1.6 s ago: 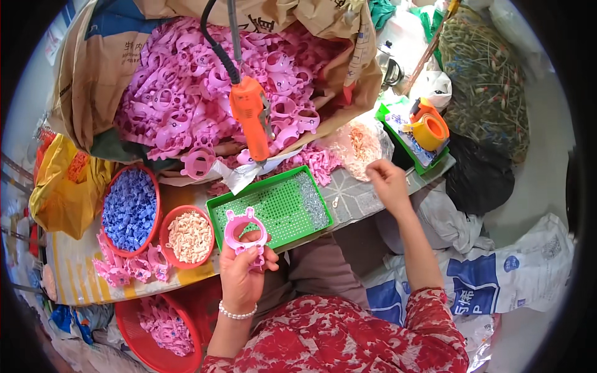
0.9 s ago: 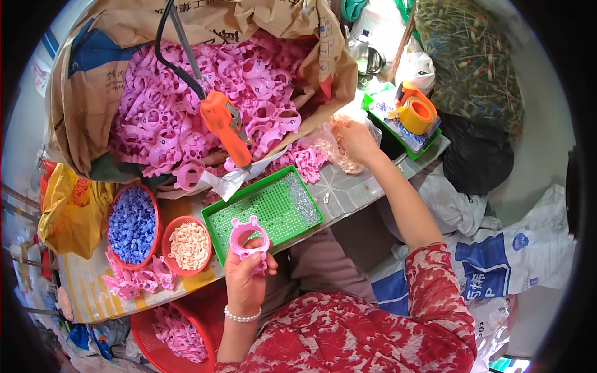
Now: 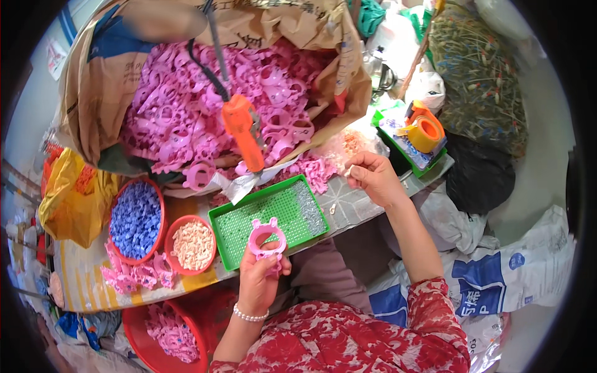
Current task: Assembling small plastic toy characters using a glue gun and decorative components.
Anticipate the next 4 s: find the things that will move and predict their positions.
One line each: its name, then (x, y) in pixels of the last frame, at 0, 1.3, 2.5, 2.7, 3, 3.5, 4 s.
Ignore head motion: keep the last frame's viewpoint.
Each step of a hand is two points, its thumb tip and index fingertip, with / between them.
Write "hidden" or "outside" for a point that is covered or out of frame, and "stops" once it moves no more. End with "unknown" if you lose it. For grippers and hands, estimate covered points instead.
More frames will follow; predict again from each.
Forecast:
pink toy character shell: (267, 243) (256, 243) (258, 242) (256, 242) (248, 241) (261, 252) (263, 249)
small cream plastic piece: (348, 172) (251, 258) (257, 257) (253, 256) (249, 254) (257, 265) (258, 262)
left hand: (272, 256)/(269, 235) (240, 254)/(251, 233) (247, 253)/(253, 229) (247, 253)/(251, 229) (242, 256)/(242, 231) (240, 260)/(258, 239) (262, 268)/(263, 239)
right hand: (353, 168)/(349, 164) (263, 252)/(260, 250) (264, 249)/(271, 245) (262, 253)/(269, 248) (258, 257)/(265, 247) (258, 231)/(265, 229) (260, 224)/(274, 227)

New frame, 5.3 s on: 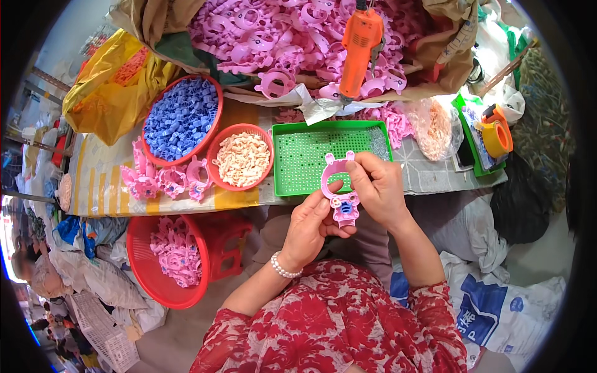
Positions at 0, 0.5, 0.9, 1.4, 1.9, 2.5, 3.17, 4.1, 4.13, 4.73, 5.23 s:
pink toy character shell: (340, 187) (335, 185) (337, 185) (338, 186) (337, 183) (339, 189) (338, 188) (306, 209) (304, 209) (280, 210) (293, 208)
left hand: (324, 197)/(339, 181) (332, 197)/(344, 189) (335, 201)/(343, 189) (342, 211)/(340, 183) (335, 199)/(339, 186) (338, 205)/(338, 188) (336, 202)/(337, 185) (301, 228)/(303, 208) (299, 229)/(301, 209) (277, 228)/(278, 208) (289, 228)/(290, 207)
right hand: (351, 163)/(351, 169) (346, 164)/(351, 168) (350, 164)/(353, 169) (351, 164)/(354, 170) (365, 157)/(362, 158) (419, 170)/(418, 165) (405, 172)/(405, 164) (308, 162)/(307, 157) (299, 162)/(297, 157) (255, 163)/(255, 162) (258, 164)/(262, 163)

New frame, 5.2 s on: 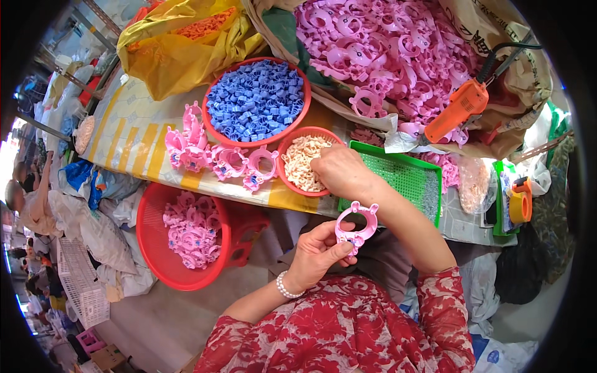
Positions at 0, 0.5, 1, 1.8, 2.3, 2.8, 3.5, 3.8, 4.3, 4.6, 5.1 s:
pink toy character shell: (356, 227) (340, 211) (343, 202) (363, 208) (367, 207) (369, 209) (374, 215) (375, 218) stops
small cream plastic piece: hidden (340, 161) (390, 180) (377, 223) (368, 224) (373, 227) hidden hidden hidden hidden hidden
left hand: (349, 244)/(352, 224) (337, 230)/(339, 211) (339, 218)/(341, 200) (360, 229)/(361, 211) (366, 231)/(364, 216) (366, 231)/(365, 214) (366, 236)/(368, 217) (365, 237)/(368, 219) (367, 242)/(371, 223) (367, 241)/(371, 222) (370, 242)/(372, 218)
right hand: (321, 172)/(325, 171) (343, 160)/(333, 155) (395, 178)/(388, 171) (384, 227)/(385, 222) (372, 231)/(376, 216) (382, 230)/(388, 223) (389, 236)/(388, 228) (391, 237)/(385, 230) (385, 245)/(384, 238) (401, 233)/(410, 212) (378, 236)/(384, 208)

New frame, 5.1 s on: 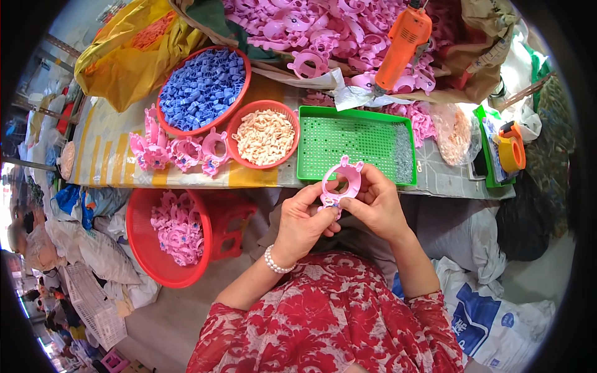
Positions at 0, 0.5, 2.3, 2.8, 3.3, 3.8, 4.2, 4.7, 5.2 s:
pink toy character shell: (340, 185) (344, 187) (350, 189) (349, 177) (347, 175) (340, 176) (328, 180) (310, 190) (319, 192)
small pink plastic part with peg: hidden hidden (417, 137) (407, 168) (379, 180) (361, 190) (366, 195) (349, 212) (350, 211)
left hand: (335, 208)/(335, 183) (333, 198)/(338, 178) (346, 196)/(349, 186) (340, 184)/(350, 179) (334, 182)/(354, 178) (322, 180)/(347, 184) (314, 185)/(346, 171) (308, 199)/(333, 174) (320, 203)/(341, 178)
right hand: (343, 201)/(346, 170) (345, 201)/(353, 178) (418, 143)/(420, 136) (420, 165)/(406, 160) (381, 190)/(381, 175) (364, 197)/(364, 183) (367, 202)/(366, 188) (350, 225)/(353, 212) (350, 225)/(356, 216)

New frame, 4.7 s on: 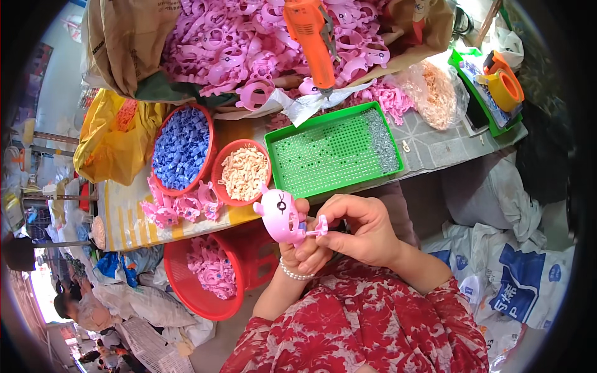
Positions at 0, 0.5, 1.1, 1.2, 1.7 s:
pink toy character shell: (282, 215) (295, 213) (311, 200) (313, 198) (315, 197)
small pink plastic part with peg: (320, 227) (323, 225) (327, 214) (329, 210) (337, 200)
left hand: (284, 224)/(300, 194) (299, 223)/(314, 193) (295, 207)/(327, 197) (296, 206)/(328, 196) (299, 205)/(324, 191)
right hand: (325, 238)/(324, 226) (325, 239)/(329, 228) (329, 229)/(335, 220) (330, 227)/(335, 219) (337, 214)/(341, 207)

